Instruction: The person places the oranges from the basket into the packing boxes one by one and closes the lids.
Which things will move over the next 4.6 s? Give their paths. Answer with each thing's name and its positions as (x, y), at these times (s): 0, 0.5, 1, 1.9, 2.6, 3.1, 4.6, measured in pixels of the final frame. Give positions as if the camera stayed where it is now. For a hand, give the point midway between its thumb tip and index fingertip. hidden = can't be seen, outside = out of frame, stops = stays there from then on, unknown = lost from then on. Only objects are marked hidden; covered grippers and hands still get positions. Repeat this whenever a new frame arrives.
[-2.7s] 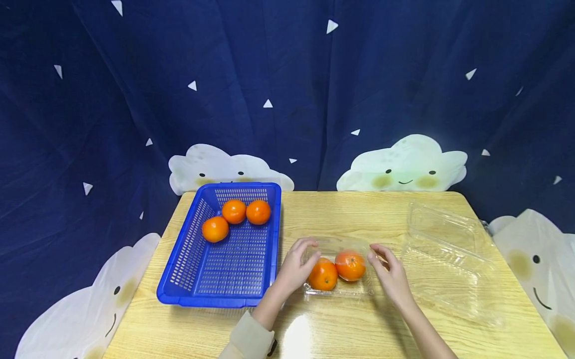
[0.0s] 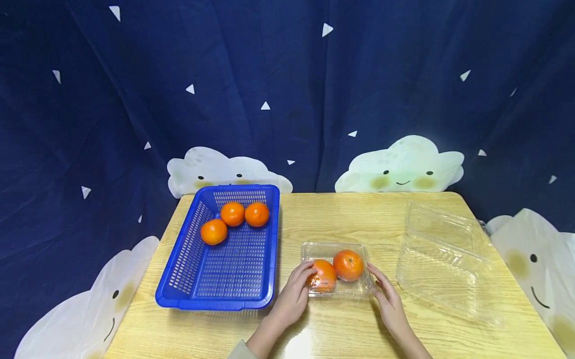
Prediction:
left hand: (313, 277) (308, 275) (306, 284) (310, 291) (310, 290) (308, 290) (318, 276)
right hand: (373, 277) (374, 278) (372, 287) (370, 293) (370, 294) (370, 293) (360, 275)

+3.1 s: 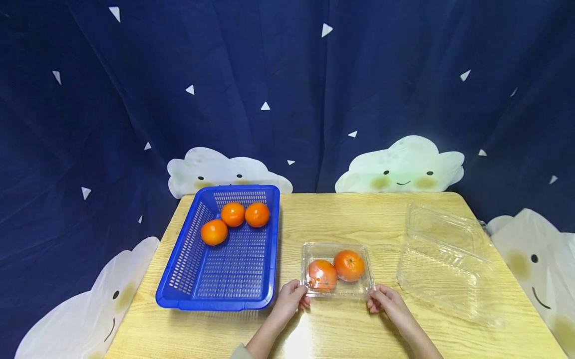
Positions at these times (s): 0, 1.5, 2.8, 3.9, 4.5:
small clear plastic box with two oranges: (337, 270) (337, 270) (336, 268) (337, 251) (337, 237)
left hand: (309, 291) (318, 277) (326, 279) (328, 257) (330, 243)
right hand: (371, 293) (361, 276) (353, 279) (353, 258) (352, 244)

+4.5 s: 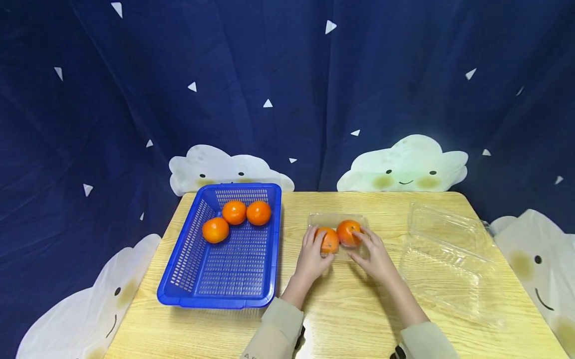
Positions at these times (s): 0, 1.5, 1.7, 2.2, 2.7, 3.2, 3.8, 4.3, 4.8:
small clear plastic box with two oranges: (339, 236) (334, 214) (333, 212) (332, 209) stops
left hand: (331, 242) (328, 218) (328, 217) (326, 213) (326, 210) (326, 210) (326, 210) (336, 216) (356, 230)
right hand: (354, 243) (348, 218) (348, 216) (347, 213) (346, 210) (346, 210) (348, 211) (361, 218) (386, 228)

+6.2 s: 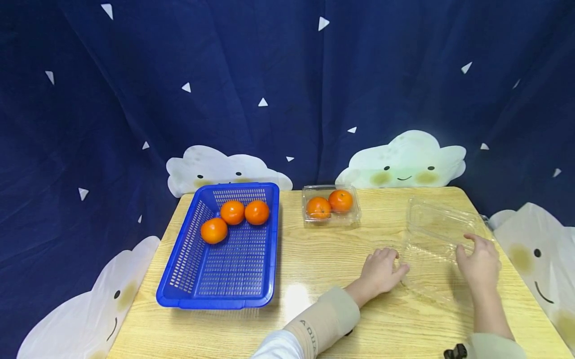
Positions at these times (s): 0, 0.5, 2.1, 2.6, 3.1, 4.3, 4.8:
large empty clear plastic clamshell box: (447, 255) (446, 255) (443, 255) (440, 252) (436, 249) (423, 247) (413, 246)
left hand: (406, 261) (406, 265) (404, 266) (401, 266) (398, 268) (383, 273) (375, 277)
right hand: (466, 240) (486, 244) (489, 246) unknown

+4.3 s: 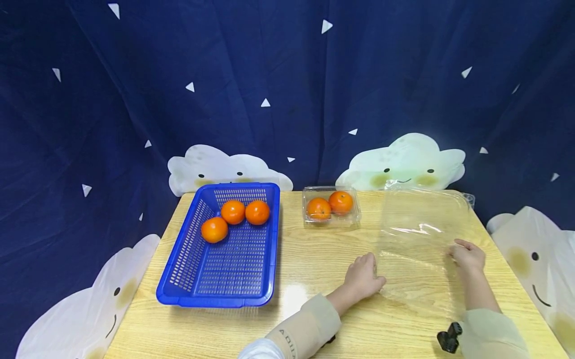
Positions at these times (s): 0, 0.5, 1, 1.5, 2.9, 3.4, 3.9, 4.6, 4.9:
large empty clear plastic clamshell box: (422, 248) (412, 248) (401, 248) (391, 247) (360, 243) (351, 241) (345, 241) (341, 240) (340, 240)
left hand: (382, 274) (374, 277) (365, 280) (356, 278) (327, 274) (319, 273) (312, 272) (307, 269) (307, 270)
right hand: (452, 246) (444, 244) (434, 240) (421, 238) (389, 229) (381, 226) (375, 225) (370, 224) (369, 223)

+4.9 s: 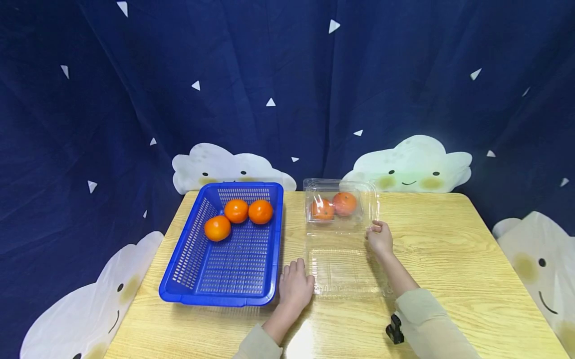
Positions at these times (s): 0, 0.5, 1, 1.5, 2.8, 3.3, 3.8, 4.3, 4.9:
left hand: (309, 270) (309, 270) (309, 269) (309, 270) (310, 272) (310, 270) (311, 266) (312, 256) (288, 234)
right hand: (373, 225) (374, 226) (380, 234) (383, 249) (384, 260) stops

